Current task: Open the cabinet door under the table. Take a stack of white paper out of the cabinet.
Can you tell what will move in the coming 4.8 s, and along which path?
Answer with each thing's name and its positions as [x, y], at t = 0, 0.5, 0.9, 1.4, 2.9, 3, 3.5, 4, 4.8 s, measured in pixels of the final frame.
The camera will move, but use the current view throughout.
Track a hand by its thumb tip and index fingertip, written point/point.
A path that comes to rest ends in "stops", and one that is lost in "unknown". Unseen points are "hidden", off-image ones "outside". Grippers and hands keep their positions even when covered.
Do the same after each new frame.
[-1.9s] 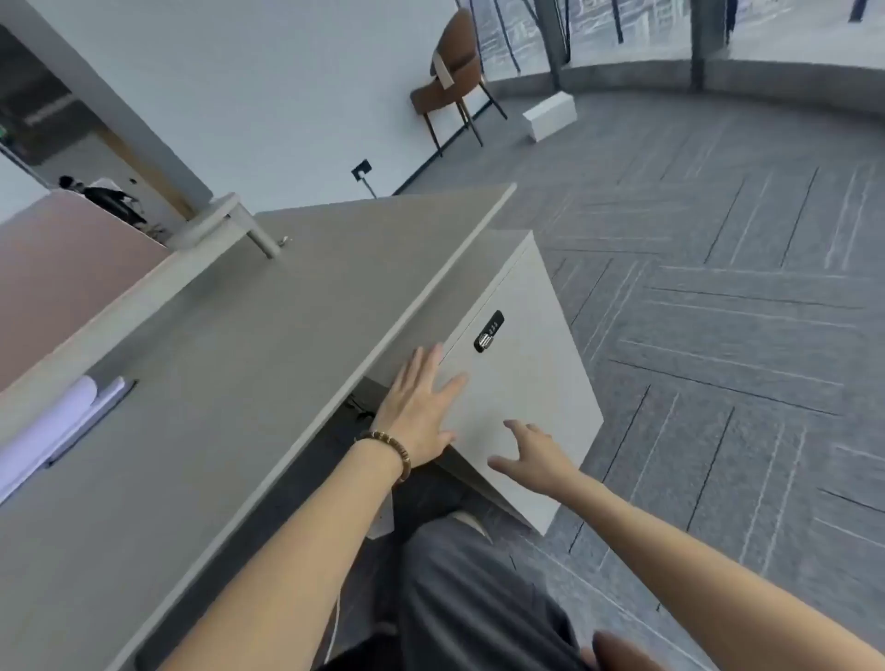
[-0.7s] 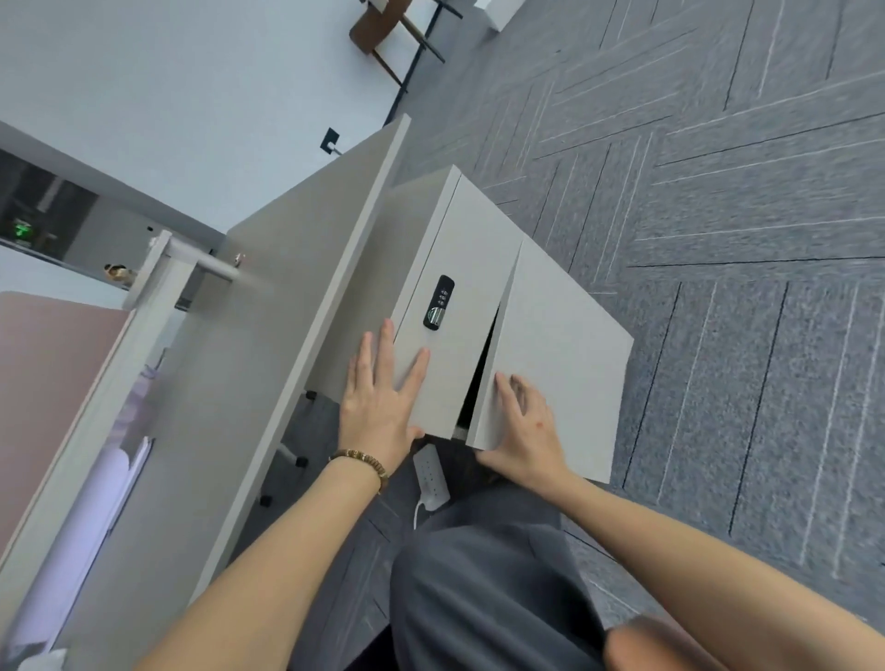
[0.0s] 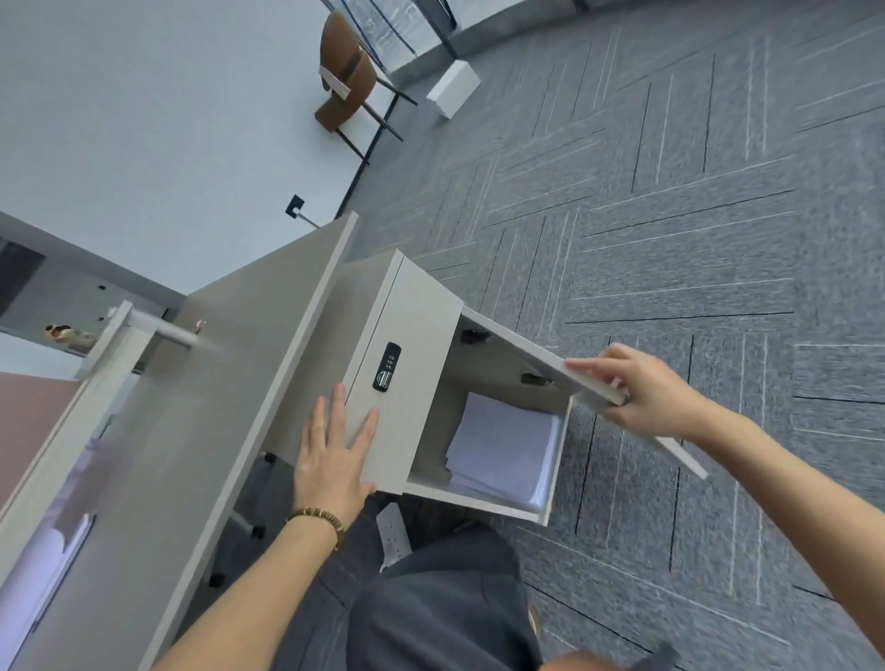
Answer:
light grey cabinet door: [581, 392] [586, 352] [588, 343] [601, 340] stops
stack of white paper: [503, 448] [503, 448] [503, 448] [503, 448] [506, 445] [501, 445] [501, 445] [562, 452] [562, 448]
left hand: [375, 486]/[370, 404] [376, 483]/[371, 402] [385, 471]/[374, 399] [465, 430]/[445, 402] [530, 464]/[509, 495] [534, 464]/[515, 496] [536, 466]/[519, 494] [556, 484]/[548, 521] [545, 470]/[542, 470]
right hand: [605, 411]/[566, 363] [563, 362]/[602, 280] [553, 346]/[587, 279] [479, 397]/[499, 362] [535, 423]/[552, 418] [536, 424]/[551, 422] [532, 426]/[536, 423] [589, 433]/[592, 433] [581, 430]/[583, 429]

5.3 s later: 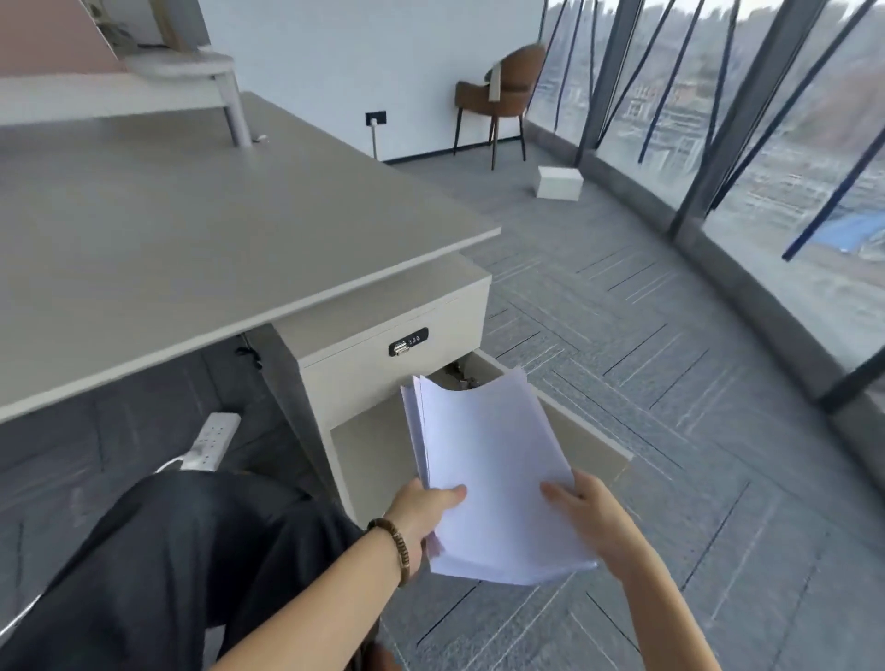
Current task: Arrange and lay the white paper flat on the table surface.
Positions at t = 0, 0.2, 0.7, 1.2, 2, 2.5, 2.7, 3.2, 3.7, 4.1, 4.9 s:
stack of white paper: [494, 477] [532, 450] [28, 132] outside outside outside outside outside outside outside [263, 163]
left hand: [471, 484]/[454, 492] [496, 456]/[488, 457] [31, 203]/[53, 180] outside outside outside outside outside outside outside/[4, 179] [245, 174]/[241, 189]
right hand: [545, 489]/[542, 493] [598, 461]/[589, 471] [264, 175]/[274, 178] outside [10, 147]/[25, 93] outside outside outside/[10, 79] [64, 189]/[79, 159] [128, 172]/[154, 179] [330, 172]/[341, 187]

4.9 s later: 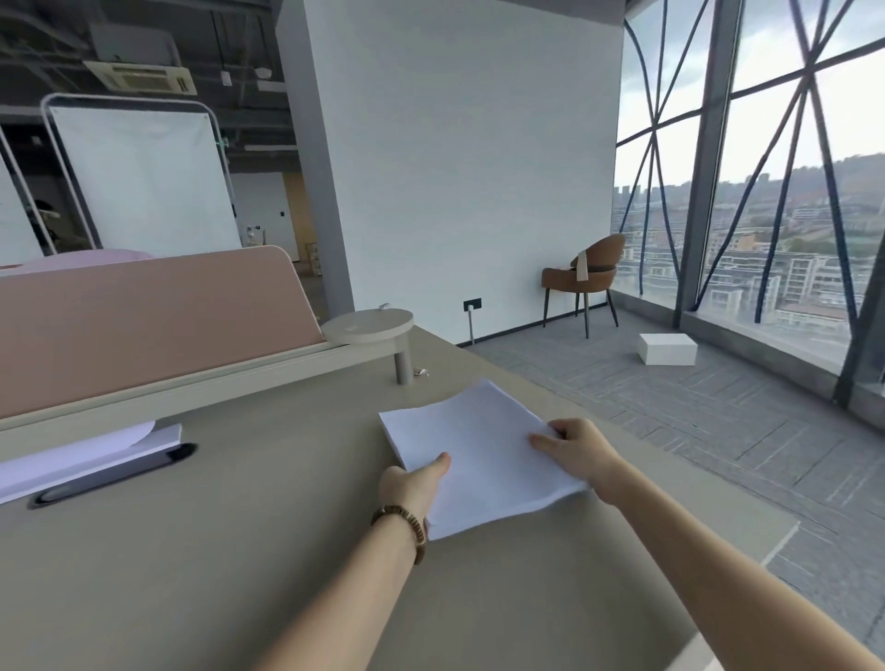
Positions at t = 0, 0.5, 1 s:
stack of white paper: [480, 454] [480, 428] [474, 420]
left hand: [452, 460]/[443, 473] [447, 438]/[432, 430] [452, 430]/[425, 428]
right hand: [536, 443]/[548, 459] [520, 409]/[530, 398] [517, 401]/[533, 401]

